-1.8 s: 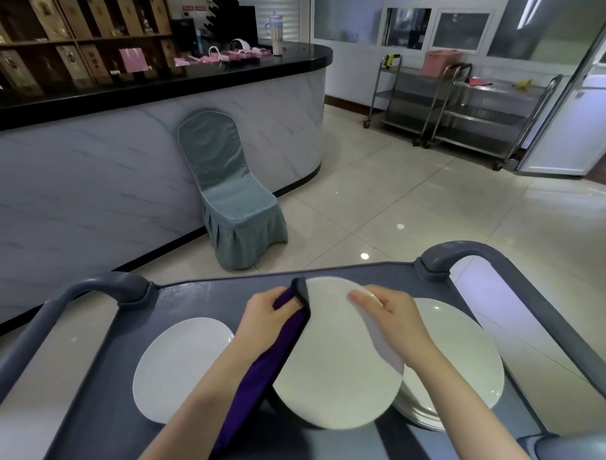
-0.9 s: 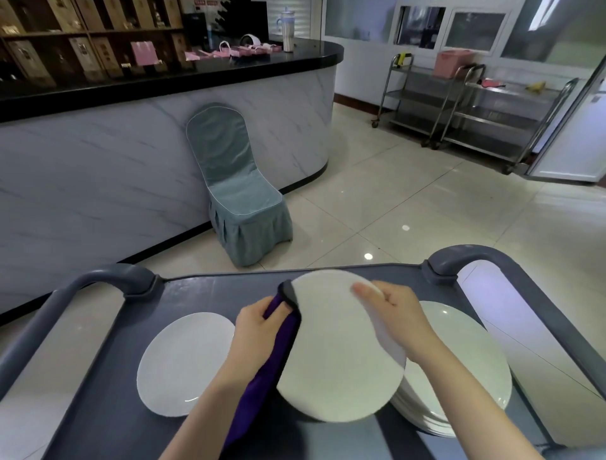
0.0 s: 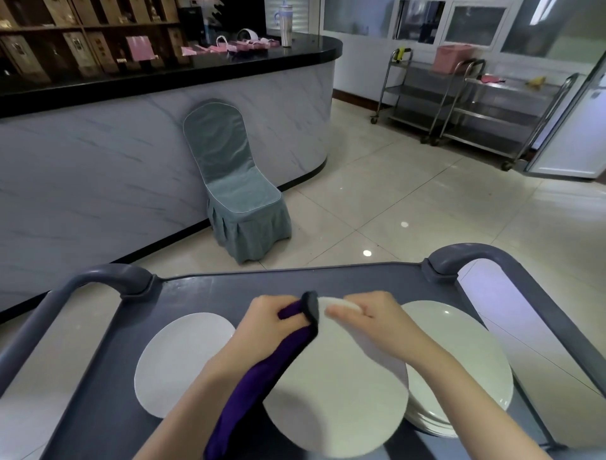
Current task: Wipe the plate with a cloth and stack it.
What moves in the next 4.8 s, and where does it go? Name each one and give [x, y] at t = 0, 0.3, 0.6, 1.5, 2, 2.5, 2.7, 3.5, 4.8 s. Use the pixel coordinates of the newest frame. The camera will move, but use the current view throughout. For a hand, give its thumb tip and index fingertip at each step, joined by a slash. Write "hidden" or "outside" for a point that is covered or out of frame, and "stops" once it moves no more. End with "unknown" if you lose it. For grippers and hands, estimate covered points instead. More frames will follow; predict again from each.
white round plate: [335, 377] [325, 306] [320, 310] [327, 364] [341, 352] [321, 302] [311, 301] [326, 333] [313, 304]
purple and grey cloth: [258, 377] [285, 351] [262, 368] [260, 362] [262, 371] [292, 360] [276, 372] [252, 373] [285, 375]
left hand: [310, 314]/[292, 325] [273, 298]/[279, 320] [268, 289]/[263, 312] [301, 301]/[287, 313] [292, 308]/[283, 327] [271, 303]/[283, 320] [258, 296]/[268, 315] [274, 300]/[265, 321] [262, 304]/[273, 325]
right hand: [327, 305]/[364, 320] [372, 275]/[371, 305] [366, 280]/[364, 298] [337, 291]/[359, 313] [354, 284]/[379, 307] [378, 279]/[370, 302] [366, 286]/[359, 292] [354, 278]/[363, 303] [365, 287]/[353, 294]

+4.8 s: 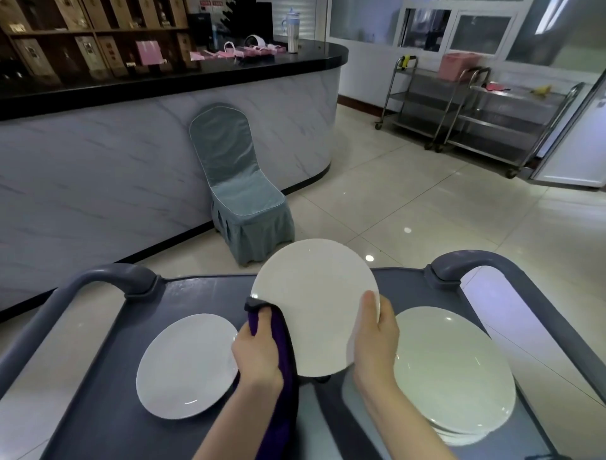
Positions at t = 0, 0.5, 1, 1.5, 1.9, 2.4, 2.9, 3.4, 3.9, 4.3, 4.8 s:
white round plate: [315, 307] [326, 352] [321, 319] [321, 319] [303, 310] [312, 312] [334, 347] [345, 385] [357, 339] [347, 351] [343, 342]
purple and grey cloth: [286, 377] [262, 350] [259, 377] [282, 359] [253, 375] [294, 334] [327, 286] [287, 336] [296, 334] [331, 300] [327, 298]
left hand: [265, 306]/[275, 328] [293, 291]/[274, 311] [271, 291]/[263, 316] [274, 311]/[280, 331] [254, 296]/[261, 310] [303, 264]/[313, 274] [318, 281]/[312, 250] [344, 319]/[345, 281] [300, 305]/[303, 275] [315, 295]/[325, 261] [312, 296]/[320, 262]
right hand: [368, 292]/[355, 299] [329, 278]/[361, 296] [357, 278]/[353, 278] [364, 280]/[372, 306] [327, 360]/[337, 308] [311, 326]/[295, 307] [344, 290]/[329, 320] [351, 295]/[328, 301] [399, 293]/[375, 297] [377, 293]/[358, 301] [375, 286]/[355, 290]

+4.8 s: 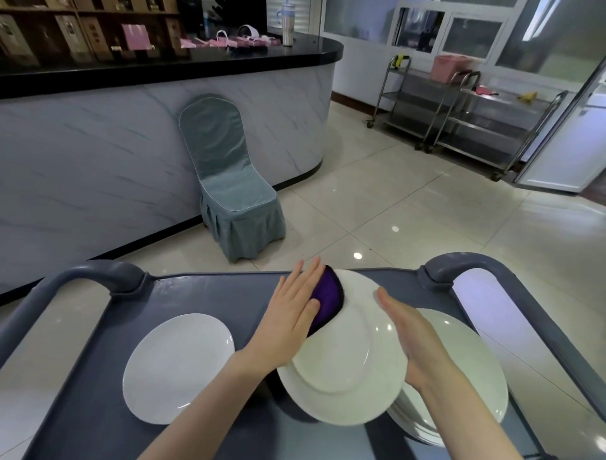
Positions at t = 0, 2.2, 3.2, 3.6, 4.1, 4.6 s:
white round plate: [343, 347] [338, 366] [379, 345] [393, 322] [361, 323] [253, 340]
purple and grey cloth: [327, 301] [280, 319] [304, 327] [305, 352] [306, 362] [289, 360]
left hand: [311, 298]/[319, 263] [325, 304]/[332, 268] [364, 329]/[367, 282] [383, 345]/[385, 302] [307, 346]/[319, 329] [203, 347]/[201, 328]
right hand: [376, 290]/[354, 293] [345, 318]/[335, 336] [386, 301]/[369, 296] [401, 298]/[385, 295] [373, 298]/[370, 322] [226, 406]/[213, 370]

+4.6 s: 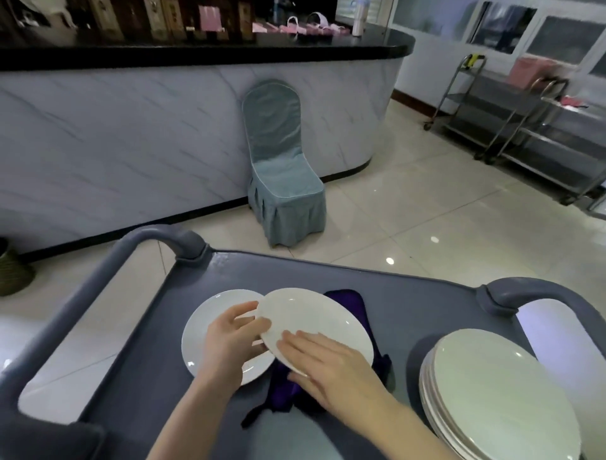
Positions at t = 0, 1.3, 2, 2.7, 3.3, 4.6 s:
white round plate: [315, 327] [234, 336] stops
purple and grey cloth: [289, 388] [289, 388] [289, 388] [289, 388] [289, 388] [323, 321]
white round plate: [507, 398] [507, 398] [507, 398] [466, 387] [455, 368] [389, 364]
left hand: [267, 324]/[265, 306] [186, 348]/[190, 324] [311, 337]/[316, 330] [457, 400]/[444, 362] [438, 382]/[425, 342] [341, 258]/[349, 265]
right hand: [286, 385]/[276, 349] [276, 347]/[273, 336] [370, 345]/[368, 331] [533, 429]/[562, 403] [531, 381]/[530, 367] [441, 341]/[433, 363]

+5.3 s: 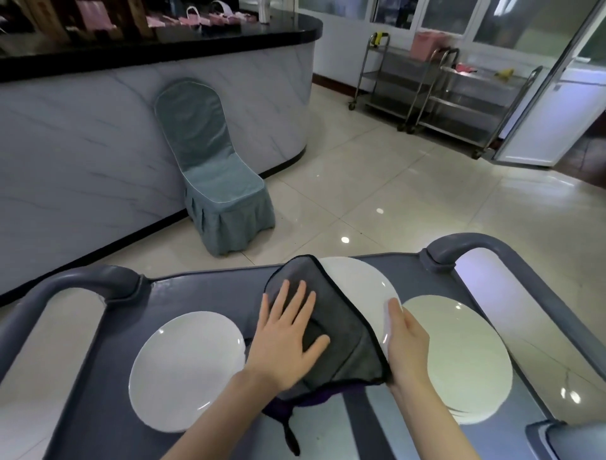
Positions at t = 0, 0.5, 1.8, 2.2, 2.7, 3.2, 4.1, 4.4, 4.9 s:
purple and grey cloth: [331, 337] [303, 317] [327, 366] [311, 349] [345, 370] [309, 342] [328, 364] [303, 358] [298, 362]
white round plate: [362, 299] [343, 260] [364, 313] [343, 289] [381, 316] [346, 277] [368, 303] [362, 345] [352, 351]
left hand: [328, 333]/[315, 286] [363, 321]/[360, 285] [358, 297]/[356, 258] [382, 398]/[383, 359] [378, 302]/[376, 262] [384, 373]/[382, 331] [322, 292]/[323, 307] [353, 290]/[334, 295] [338, 287]/[323, 298]
right hand: [388, 303]/[386, 327] [393, 288]/[378, 302] [403, 287]/[388, 311] [413, 289]/[394, 299] [417, 288]/[401, 306] [419, 281]/[400, 294] [432, 266]/[432, 288] [383, 285]/[396, 308] [380, 293]/[384, 310]

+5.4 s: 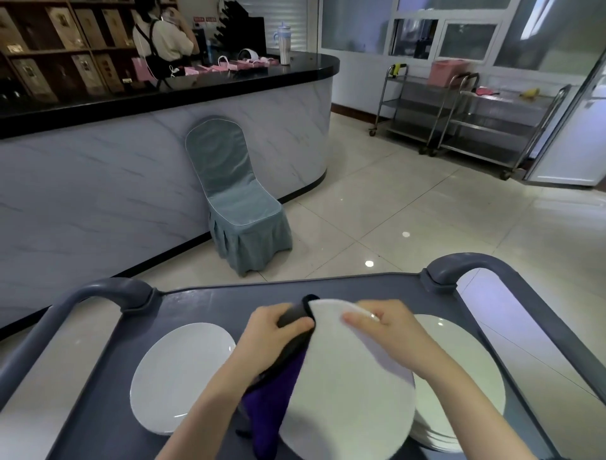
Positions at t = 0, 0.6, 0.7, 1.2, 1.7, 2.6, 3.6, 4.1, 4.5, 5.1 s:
purple and grey cloth: [276, 381] [274, 368] [269, 370] [270, 375] [274, 375] [265, 370] [272, 371] [285, 368] [261, 371] [259, 369]
white round plate: [347, 381] [326, 326] [333, 349] [341, 355] [341, 357] [337, 361] [339, 342] [327, 321] [329, 351] [330, 346]
left hand: [311, 317]/[299, 330] [270, 295]/[274, 314] [294, 294]/[287, 311] [291, 301]/[283, 319] [287, 304]/[282, 324] [305, 301]/[297, 311] [285, 299]/[287, 310] [269, 296]/[281, 310] [286, 299]/[282, 316] [285, 294]/[284, 307]
right hand: [344, 312]/[361, 333] [368, 302]/[365, 303] [355, 292]/[355, 297] [358, 293]/[381, 316] [358, 292]/[382, 318] [337, 292]/[339, 298] [364, 285]/[366, 307] [377, 286]/[369, 310] [338, 297]/[340, 300] [349, 288]/[352, 308]

